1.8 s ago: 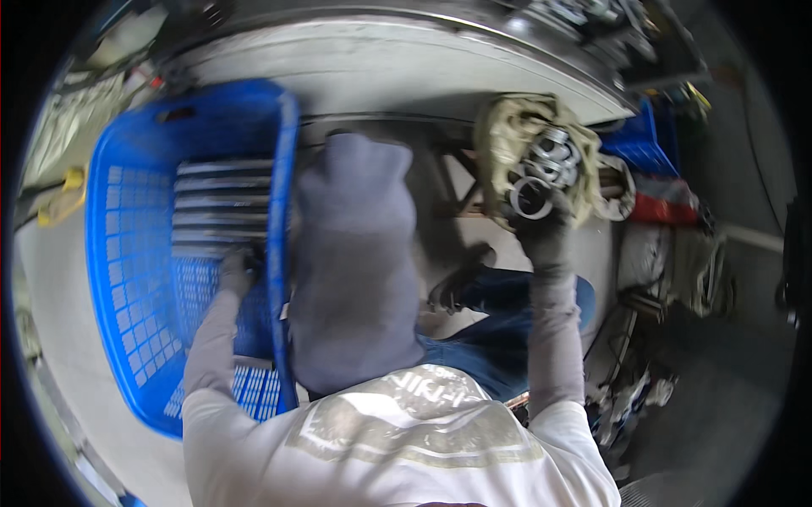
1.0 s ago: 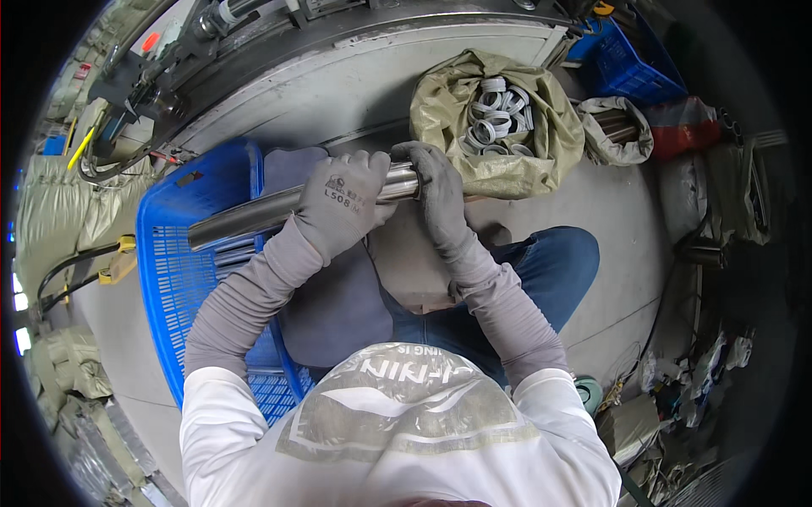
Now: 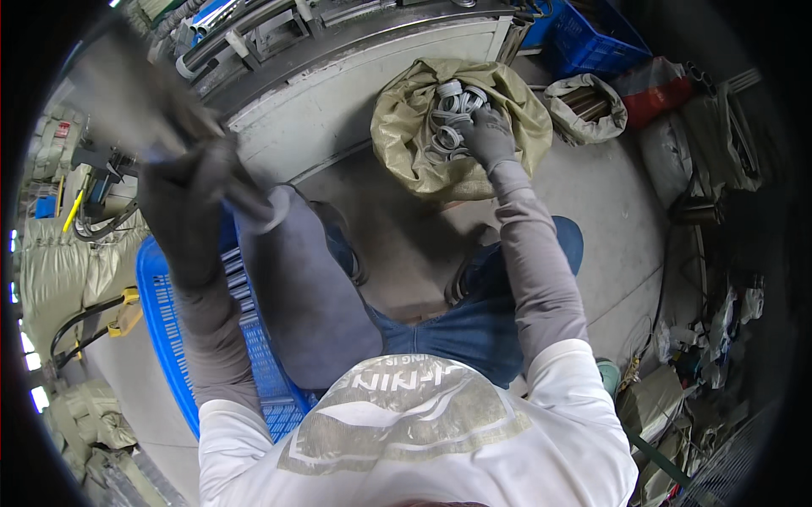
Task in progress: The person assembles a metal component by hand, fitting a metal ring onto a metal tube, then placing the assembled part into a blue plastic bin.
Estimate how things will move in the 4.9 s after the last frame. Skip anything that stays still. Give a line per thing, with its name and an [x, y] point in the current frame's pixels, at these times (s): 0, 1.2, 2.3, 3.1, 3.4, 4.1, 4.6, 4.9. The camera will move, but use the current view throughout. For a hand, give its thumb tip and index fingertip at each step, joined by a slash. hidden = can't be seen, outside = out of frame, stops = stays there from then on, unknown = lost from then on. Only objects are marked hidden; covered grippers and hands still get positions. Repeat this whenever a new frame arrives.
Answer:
shiny steel tube: [190, 133] [293, 221] [285, 219] [252, 88] [248, 8] [230, 39] stops
shiny steel tube: hidden hidden hidden hidden hidden hidden [263, 321] [286, 328]
light gray ring: [264, 212] [207, 275] [202, 290] [156, 173] [155, 77] hidden hidden hidden
light gray ring: [472, 123] [418, 168] [391, 158] [380, 27] outside outside outside hidden
light gray ring: hidden hidden [463, 137] [476, 144] [477, 141] [473, 146] [472, 146] [481, 149]
left hand: [227, 147]/[212, 120] [336, 222]/[321, 198] [309, 229]/[296, 193] [278, 100]/[267, 58] [266, 12]/outside [221, 209]/[215, 193] [284, 314]/[284, 309] [305, 316]/[303, 312]
right hand: [457, 119]/[471, 111] [410, 152]/[397, 136] [458, 152]/[462, 123] [471, 154]/[468, 138] [469, 142]/[468, 126] [479, 143]/[462, 120] [462, 159]/[453, 132] [463, 168]/[464, 136]

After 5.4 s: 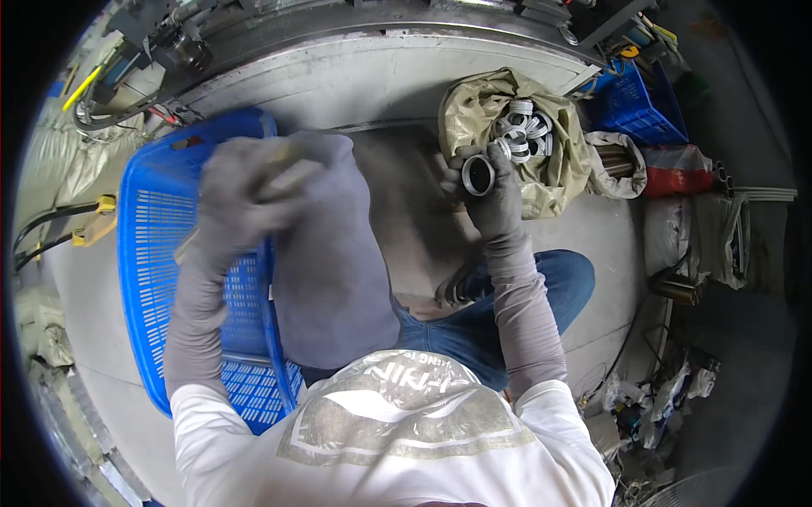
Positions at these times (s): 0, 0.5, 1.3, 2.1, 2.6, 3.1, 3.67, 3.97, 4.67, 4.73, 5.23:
shiny steel tube: [247, 203] [365, 197] [291, 44] [399, 186] [394, 191] [355, 182] [365, 180] [382, 135] outside outside outside
light gray ring: [478, 175] [472, 190] [400, 159] [242, 229] [239, 225] [221, 249] [226, 240] [222, 166] outside outside hidden
light gray ring: hidden hidden [517, 141] [500, 174] [494, 178] [465, 148] [471, 152] [503, 132] outside outside hidden
light gray ring: hidden hidden hidden hidden hidden [501, 148] [546, 164] [548, 171] [550, 170] [548, 170] [555, 168]
left hand: [288, 193]/[288, 144] [417, 207]/[416, 174] [315, 76]/[298, 22] [385, 204]/[389, 157] [384, 211]/[389, 160] [354, 203]/[353, 153] [354, 202]/[357, 149] [365, 159]/[380, 103] outside outside [312, 82]/[316, 53]
right hand: [495, 149]/[465, 151] [468, 172]/[447, 161] [508, 143]/[513, 139] [499, 166]/[489, 145] [484, 165]/[479, 146] [478, 168]/[486, 151] [560, 163]/[540, 149] [543, 172]/[547, 152] [541, 170]/[547, 158] [540, 172]/[544, 159] [560, 173]/[555, 157]

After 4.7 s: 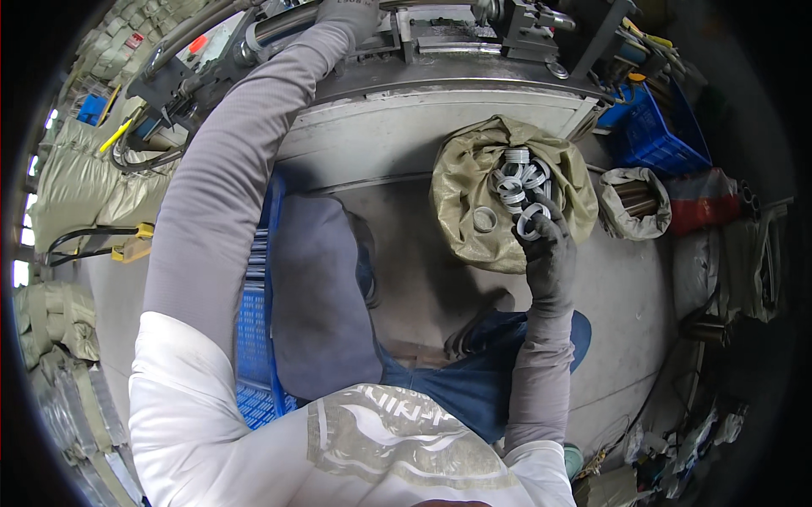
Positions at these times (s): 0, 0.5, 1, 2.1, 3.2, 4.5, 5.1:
shiny steel tube: [355, 5] [314, 36] [314, 36] [314, 36] [314, 36] hidden hidden
shiny steel tube: hidden hidden [278, 381] [306, 264] [316, 173] [352, 254] [340, 245]
light gray ring: [251, 37] hidden hidden hidden [273, 53] stops
light gray ring: [533, 222] [524, 221] [547, 220] [422, 245] [456, 230] [245, 270] [235, 280]
light gray ring: hidden hidden hidden hidden hidden [464, 239] [450, 217]
left hand: [382, 13]/outside [308, 149]/[310, 123] [305, 386]/[303, 383] [358, 258]/[350, 232] [329, 174]/[322, 132] [372, 262]/[371, 233] [356, 254]/[350, 228]
right hand: [525, 224]/[528, 211] [552, 223]/[548, 206] [570, 214]/[563, 205] [441, 219]/[437, 209] [480, 194]/[479, 178] [462, 221]/[452, 210] [509, 198]/[523, 189]

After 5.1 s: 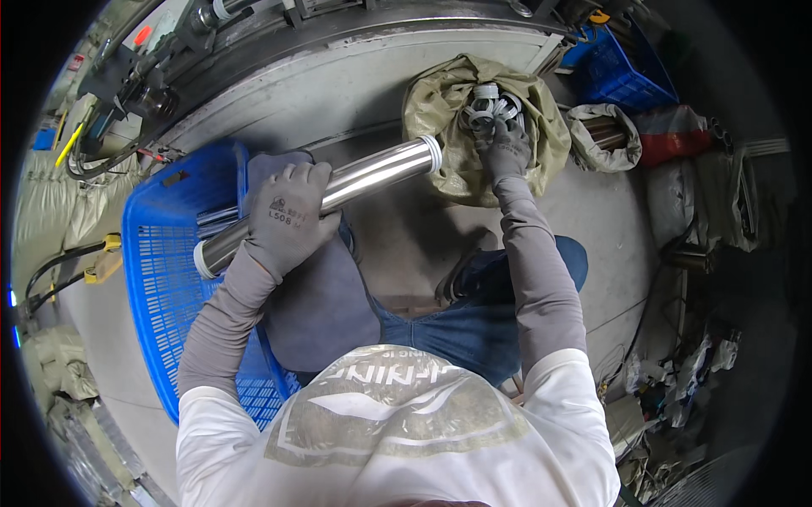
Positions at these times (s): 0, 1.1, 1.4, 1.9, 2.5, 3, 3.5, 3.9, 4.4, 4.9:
shiny steel tube: [317, 195] [332, 162] outside outside outside outside outside outside outside hidden
shiny steel tube: hidden hidden hidden hidden [239, 269] [266, 288] [196, 209] [317, 212] [326, 201] [278, 74]
light gray ring: [203, 259] [203, 218] [186, 27] [210, 17] hidden hidden hidden [232, 8] [232, 8] hidden
light gray ring: [431, 155] [446, 135] outside outside hidden hidden hidden hidden hidden hidden
light gray ring: [500, 122] [518, 148] [524, 150] [513, 150] [514, 153] [507, 159] [456, 164] [431, 189] [438, 176] [294, 190]
left hand: [333, 209]/[323, 181] [329, 183]/[329, 133] outside outside [252, 269]/[246, 262] [287, 281]/[285, 280] [220, 204]/[208, 183] [379, 211]/[371, 184] [389, 212]/[389, 171] [291, 91]/[283, 51]
right hand: [484, 137]/[497, 127] [540, 146]/[519, 121] [504, 160]/[520, 127] [500, 153]/[503, 128] [500, 160]/[500, 145] [490, 162]/[493, 142] [463, 140]/[436, 144] [427, 174]/[414, 161] [432, 160]/[418, 154] [455, 140]/[465, 111]

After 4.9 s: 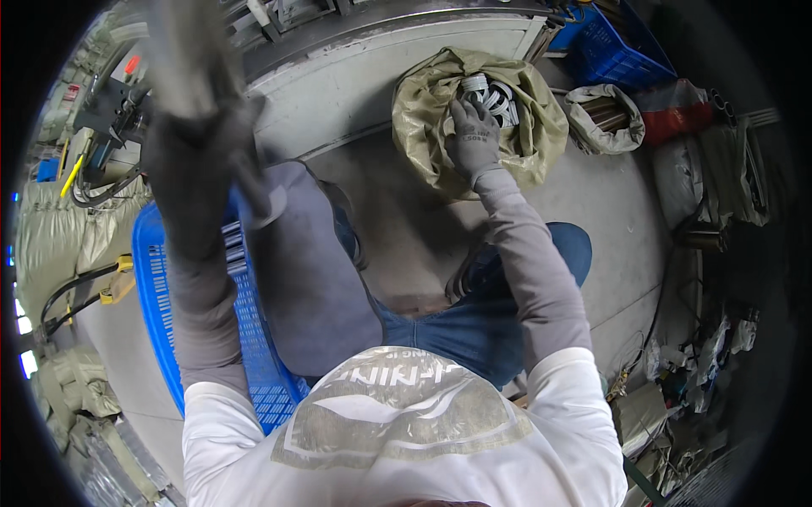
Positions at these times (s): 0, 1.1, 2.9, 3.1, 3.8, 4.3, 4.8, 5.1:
shiny steel tube: [213, 108] [309, 212] [285, 7] outside [242, 8] stops
shiny steel tube: hidden hidden hidden hidden hidden [251, 269] [236, 242] [220, 213]
light gray ring: [266, 207] [202, 264] [153, 82] [163, 36] hidden hidden hidden hidden
light gray ring: [462, 120] [438, 165] outside outside hidden hidden hidden hidden
light gray ring: hidden hidden [501, 126] [488, 126] [493, 122] [483, 139] [428, 133] [441, 141]
left hand: [249, 113]/[238, 75] [346, 214]/[330, 189] [291, 30]/outside outside [235, 115]/[236, 95] [275, 265]/[273, 257] [275, 313]/[277, 312] [230, 227]/[214, 200]
right hand: [442, 133]/[448, 102] [417, 161]/[416, 138] [490, 130]/[494, 108] [494, 121]/[489, 105] [495, 124]/[487, 112] [474, 154]/[469, 140] [437, 110]/[416, 110] [443, 123]/[423, 126]

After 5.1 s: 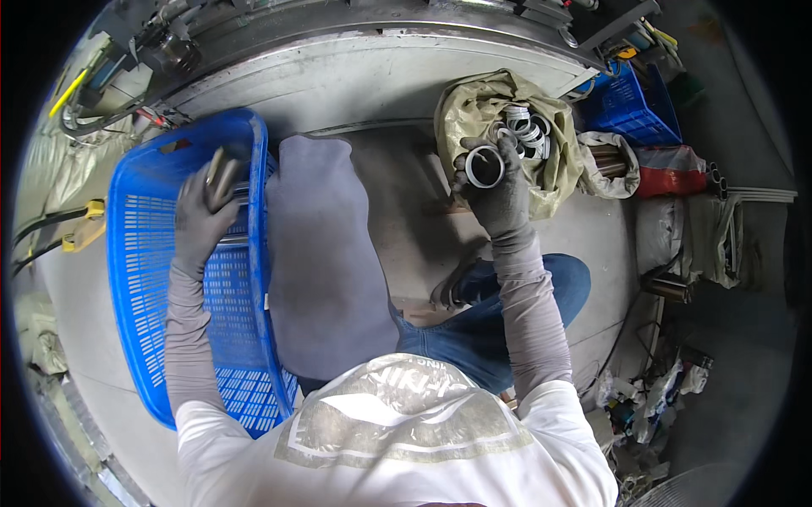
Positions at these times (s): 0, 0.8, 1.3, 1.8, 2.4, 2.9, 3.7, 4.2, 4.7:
shiny steel tube: [221, 181] [338, 201] [311, 99] [365, 191] [368, 194] [380, 203] [356, 193] [355, 196] outside
light gray ring: [483, 166] [452, 189] [469, 159] [231, 250] [227, 241] [235, 239] [220, 253] [220, 249] outside
light gray ring: hidden hidden hidden [498, 134] [497, 176] [506, 189] [477, 169] [482, 172] outside
light gray ring: hidden hidden hidden hidden hidden hidden [517, 143] [535, 167] [538, 172]
left hand: [232, 201]/[219, 165] [398, 207]/[400, 178] [310, 127]/[318, 85] [372, 209]/[373, 164] [382, 209]/[382, 166] [389, 217]/[391, 173] [363, 218]/[360, 168] [365, 219]/[361, 179] outside
right hand: [491, 150]/[468, 146] [456, 166]/[438, 157] [462, 133]/[449, 126] [490, 145]/[491, 138] [491, 204]/[494, 157] [492, 180]/[494, 159] [499, 154]/[506, 144] [540, 158]/[534, 141] [528, 182]/[538, 161]

